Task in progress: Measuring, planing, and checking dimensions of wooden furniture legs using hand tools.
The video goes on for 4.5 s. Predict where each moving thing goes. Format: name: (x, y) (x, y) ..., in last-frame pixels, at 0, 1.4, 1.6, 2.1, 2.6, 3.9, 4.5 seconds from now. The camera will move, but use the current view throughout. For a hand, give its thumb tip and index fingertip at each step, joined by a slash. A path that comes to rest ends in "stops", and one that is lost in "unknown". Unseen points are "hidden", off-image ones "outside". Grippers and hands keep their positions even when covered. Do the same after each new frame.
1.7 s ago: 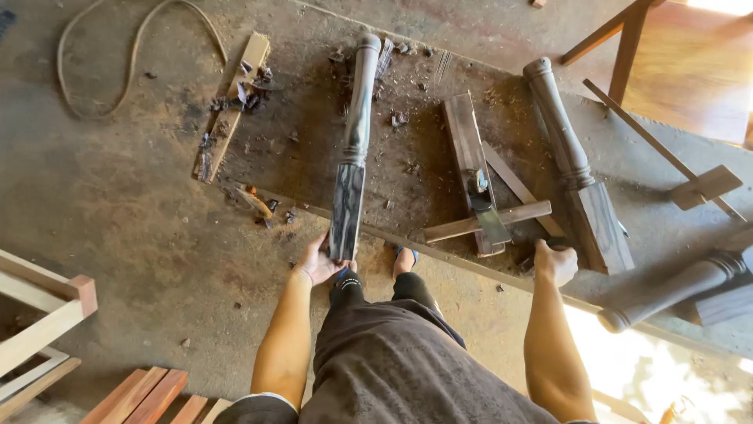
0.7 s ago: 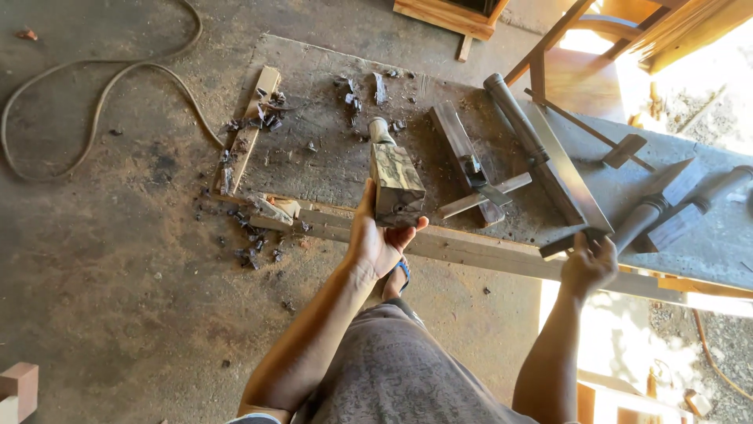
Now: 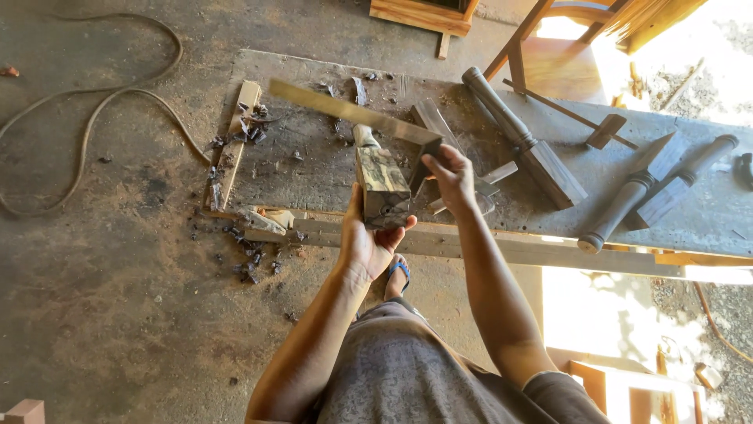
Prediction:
try square with black handle: (371, 119) (331, 153) (329, 164) (328, 169) (326, 169) (378, 130) (379, 131)
left hand: (354, 184)/(398, 187) (352, 183)/(383, 182) (352, 184)/(385, 183) (355, 182)/(382, 186) (354, 181)/(380, 185) (347, 178)/(379, 178) (345, 176)/(376, 178)
right hand: (426, 158)/(427, 148) (407, 178)/(404, 171) (411, 188)/(407, 180) (413, 200)/(411, 190) (412, 201)/(409, 188) (452, 181)/(456, 169) (453, 181)/(456, 170)

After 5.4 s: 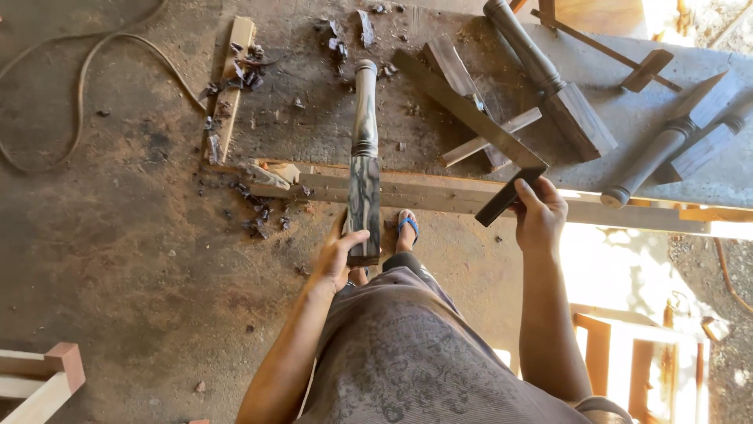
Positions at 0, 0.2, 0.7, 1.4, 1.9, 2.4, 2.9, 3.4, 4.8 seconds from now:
dark streaked turned wooden leg: (365, 163) (369, 151) (385, 131) (436, 115) (419, 127) (412, 130) (405, 130) (397, 127) (469, 130)
try square with black handle: (482, 125) (505, 124) (530, 134) stops
light green pen: hidden hidden (592, 132) (562, 131) (523, 140) (490, 155) (479, 170) (542, 163) (445, 263)
left hand: (364, 232)/(359, 205) (374, 221)/(366, 200) (386, 191)/(389, 192) (464, 167)/(454, 169) (467, 185)/(438, 181) (448, 193)/(425, 185) (428, 200)/(438, 204) (422, 199)/(388, 177) (498, 181)/(478, 177)
right hand: (521, 183)/(522, 176) (533, 192)/(536, 191) (547, 170)/(547, 170) (575, 138)/(577, 137) (505, 143)/(499, 144) (469, 157)/(467, 158) (459, 171)/(451, 174) (530, 172)/(523, 169) (622, 93)/(625, 82)

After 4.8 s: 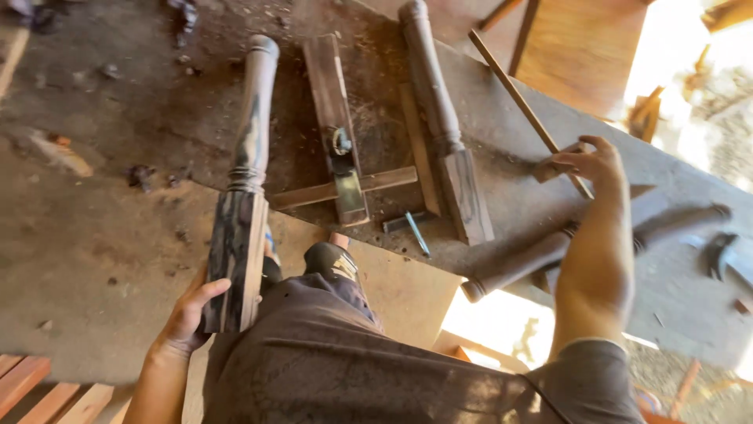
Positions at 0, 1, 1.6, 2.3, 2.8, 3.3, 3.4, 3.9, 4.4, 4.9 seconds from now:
dark streaked turned wooden leg: (245, 186) (161, 221) (195, 208) (118, 190) (146, 204) (172, 218) (178, 221) (164, 251) (154, 252) (164, 237)
light green pen: (416, 233) (416, 233) (416, 233) (416, 233) (421, 263) (473, 310) (451, 302) (468, 280) stops
wooden marking gauge: (565, 163) (259, 332) (189, 344) hidden hidden hidden (175, 395) outside (136, 419) (134, 374)
left hand: (223, 282)/(235, 252) (131, 296)/(162, 271) (155, 287)/(178, 247) (140, 235)/(146, 234) unknown
right hand: (556, 157)/(577, 139) (282, 310)/(285, 284) (190, 351)/(206, 340) (358, 274)/(360, 278) (386, 262)/(389, 269) (453, 309)/(471, 308) (451, 295)/(466, 294) outside/(155, 372) (160, 384)/(180, 373) (172, 347)/(191, 312)

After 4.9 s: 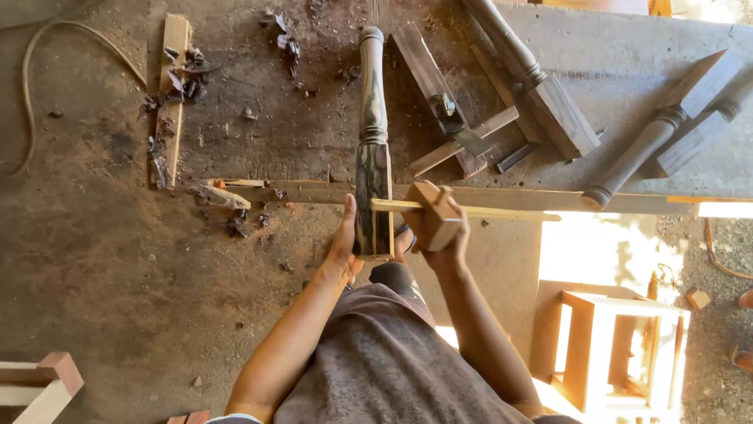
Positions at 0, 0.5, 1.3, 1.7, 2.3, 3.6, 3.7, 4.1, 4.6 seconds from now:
dark streaked turned wooden leg: (373, 141) (378, 142) (376, 141) (381, 140) (372, 131) (397, 148) (391, 147) (403, 129) (412, 203)
wooden marking gauge: (435, 213) (418, 227) (414, 147) (414, 147) (427, 238) (463, 244) (466, 246) (611, 232) (525, 154)
left hand: (347, 200)/(384, 205) (361, 205)/(386, 204) (363, 205)/(399, 208) (364, 205)/(398, 206) (359, 195)/(392, 195) (378, 146)/(400, 109) (384, 145)/(406, 110) (386, 146)/(392, 95) (416, 249)/(401, 155)
right hand: (438, 204)/(425, 188) (419, 243)/(415, 220) (403, 159)/(399, 141) (401, 155)/(399, 139) (416, 262)/(427, 212) (483, 251)/(449, 230) (490, 257)/(454, 232) (630, 257)/(605, 204) (505, 174)/(509, 136)

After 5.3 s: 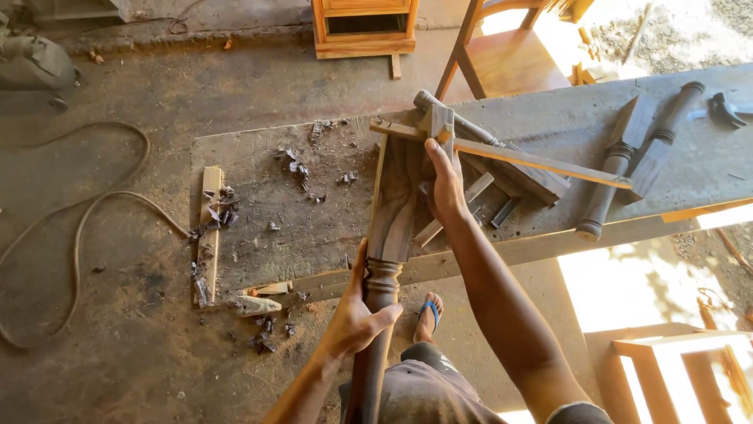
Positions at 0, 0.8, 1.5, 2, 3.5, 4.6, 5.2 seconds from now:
dark streaked turned wooden leg: (384, 265) (411, 278) (436, 288) (489, 290) (533, 271) (445, 156) (405, 167)
wooden marking gauge: (441, 139) (488, 169) (508, 239) (569, 223) (598, 245) (574, 158) (545, 136)
left hand: (397, 310)/(363, 240) (414, 312)/(394, 247) (450, 317)/(428, 255) (511, 314)/(476, 263) (560, 288)/(515, 243) (469, 155)/(432, 136) (431, 165)/(387, 152)
right hand: (435, 145)/(433, 128) (472, 184)/(466, 173) (493, 246)/(491, 232) (564, 227)/(550, 223) (563, 267)/(547, 262) (558, 170)/(567, 184) (534, 147)/(548, 144)

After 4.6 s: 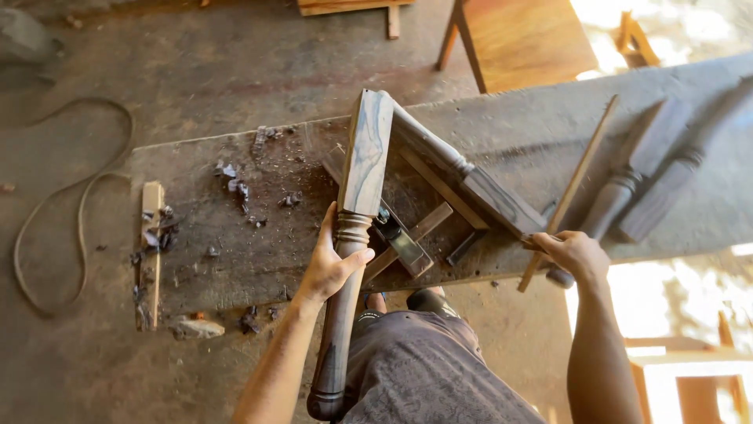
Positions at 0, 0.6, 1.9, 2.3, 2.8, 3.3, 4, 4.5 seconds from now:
dark streaked turned wooden leg: (352, 233) (303, 236) (227, 296) (204, 304) (204, 315) (190, 342) outside outside
wooden marking gauge: (548, 241) (535, 176) (380, 147) (380, 147) (380, 147) hidden hidden hidden
wooden hand plane with crossbar: (382, 218) (382, 218) (360, 229) (341, 232) (378, 198) (208, 244) (208, 301) (165, 312)
left hand: (368, 252)/(335, 203) (327, 247)/(268, 229) (281, 299)/(268, 320) (272, 251)/(263, 240) (301, 295)/(277, 330) (287, 309)/(306, 304) (229, 319)/(188, 325) (191, 322)/(154, 331)
right hand: (536, 236)/(549, 249) (525, 179)/(548, 175) (354, 264)/(337, 220) (337, 295)/(312, 236) (374, 226)/(361, 186) (216, 302)/(187, 259) (213, 294)/(169, 307) (187, 305)/(131, 315)

